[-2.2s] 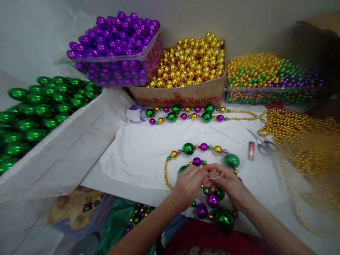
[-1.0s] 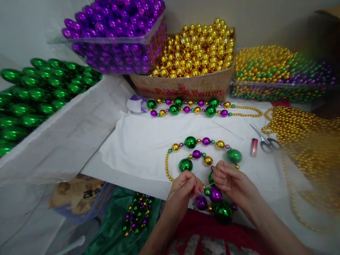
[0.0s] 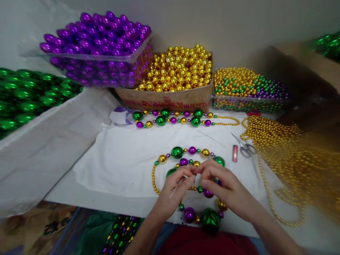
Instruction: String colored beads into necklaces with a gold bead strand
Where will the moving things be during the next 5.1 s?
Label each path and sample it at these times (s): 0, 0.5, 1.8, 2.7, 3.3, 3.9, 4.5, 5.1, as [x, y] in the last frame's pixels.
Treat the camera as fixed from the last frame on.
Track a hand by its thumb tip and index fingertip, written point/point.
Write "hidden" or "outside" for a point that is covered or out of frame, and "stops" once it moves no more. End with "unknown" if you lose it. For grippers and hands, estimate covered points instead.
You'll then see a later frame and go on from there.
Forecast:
necklace of large green, purple and gold beads: [192, 187] [196, 185] [203, 182] [208, 177] [213, 179] [215, 180] [213, 178] [213, 177]
black-handled scissors: [244, 147] [244, 147] [244, 147] [244, 143] [285, 246] [267, 237] [259, 226] [277, 202]
left hand: [195, 177]/[195, 183] [216, 166]/[218, 173] [218, 158]/[223, 151] [250, 196]/[246, 197] [261, 201]/[253, 201] [260, 195]/[249, 194] [259, 191]/[249, 190] [259, 185]/[249, 185]
right hand: [203, 179]/[208, 188] [222, 173]/[219, 165] [222, 173]/[220, 175] [250, 149]/[245, 143] outside/[275, 251] outside/[257, 234] outside/[249, 223] [273, 207]/[262, 193]

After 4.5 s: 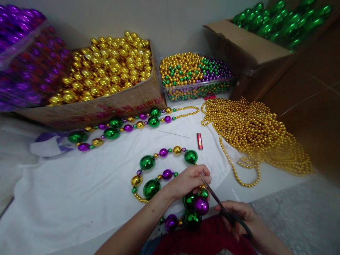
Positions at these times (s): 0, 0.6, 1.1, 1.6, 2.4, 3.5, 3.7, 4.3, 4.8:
necklace of large green, purple and gold beads: [171, 185] [172, 183] [168, 182] [167, 187] [170, 188] [168, 185] [167, 188] [186, 185] [183, 185]
black-handled scissors: [224, 209] [235, 179] [211, 142] [214, 149] stops
red lighter: [200, 141] [200, 141] [200, 141] [200, 141] [200, 141] [200, 141] [199, 140] [236, 166] [235, 182]
left hand: [214, 180]/[209, 181] [214, 173]/[209, 175] [210, 176]/[205, 178] [207, 176]/[203, 178] [207, 175]/[205, 177] [197, 191]/[193, 181] [207, 204]/[198, 196] [238, 214]/[231, 215] [227, 204]/[225, 210]
right hand: [230, 236]/[216, 210] [232, 185]/[225, 174] [215, 145]/[215, 144] [216, 155]/[213, 149] [201, 206]/[202, 198] [199, 173]/[197, 171] [198, 142]/[200, 137] [228, 171]/[232, 149] [233, 187]/[226, 182]

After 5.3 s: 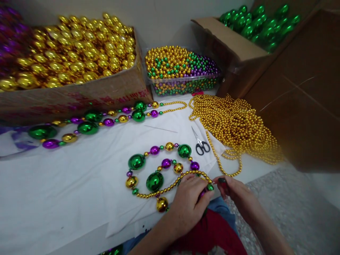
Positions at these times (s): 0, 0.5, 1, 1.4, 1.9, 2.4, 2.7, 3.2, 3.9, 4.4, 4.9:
red lighter: [224, 185] [226, 190] [222, 189] [218, 189] [217, 190] [217, 189] [220, 186] [223, 186] [224, 190] [223, 187] [224, 185]
left hand: [212, 192]/[210, 199] [214, 194]/[211, 199] [215, 195]/[211, 201] [214, 195]/[215, 198] [213, 195]/[213, 198] [213, 194]/[212, 199] [213, 194]/[211, 200] [212, 191]/[209, 199] [214, 198]/[211, 197] [209, 198]/[210, 179] [211, 200]/[210, 185]
right hand: [227, 178]/[216, 185] [227, 181]/[225, 198] [224, 180]/[221, 185] [220, 181]/[218, 184] [218, 181]/[216, 184] [217, 180]/[216, 183] [222, 179]/[217, 182] [216, 189]/[217, 191] [217, 192]/[216, 196] [217, 190]/[216, 191] [217, 188]/[217, 191]

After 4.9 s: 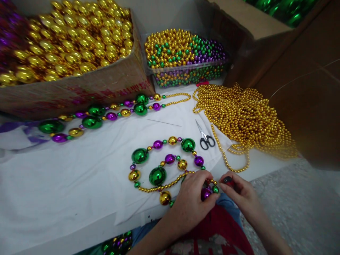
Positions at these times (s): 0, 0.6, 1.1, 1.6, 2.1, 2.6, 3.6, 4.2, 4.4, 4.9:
red lighter: [228, 181] [226, 190] [224, 188] [225, 189] [225, 187] [232, 182] hidden [147, 187] stops
right hand: [221, 184]/[221, 187] [227, 183]/[225, 187] [226, 182]/[225, 184] [227, 183]/[227, 184] [226, 182]/[226, 183] [236, 176]/[227, 181] unknown

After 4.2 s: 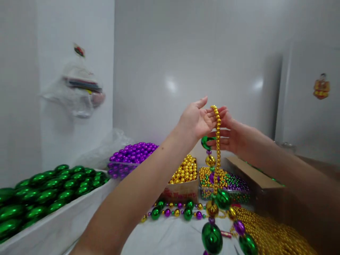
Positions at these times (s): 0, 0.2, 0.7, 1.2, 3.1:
necklace of large green, purple and gold beads: [218, 195] [214, 193] [222, 193] [273, 196] [204, 182]
left hand: [210, 99]/[221, 103] [199, 80]/[209, 86] [209, 127]/[212, 129] [237, 120]/[245, 122] [185, 156]/[193, 153]
right hand: [222, 118]/[213, 128] [222, 136]/[219, 137] [235, 91]/[242, 92] [259, 87]/[266, 84] [214, 108]/[211, 121]

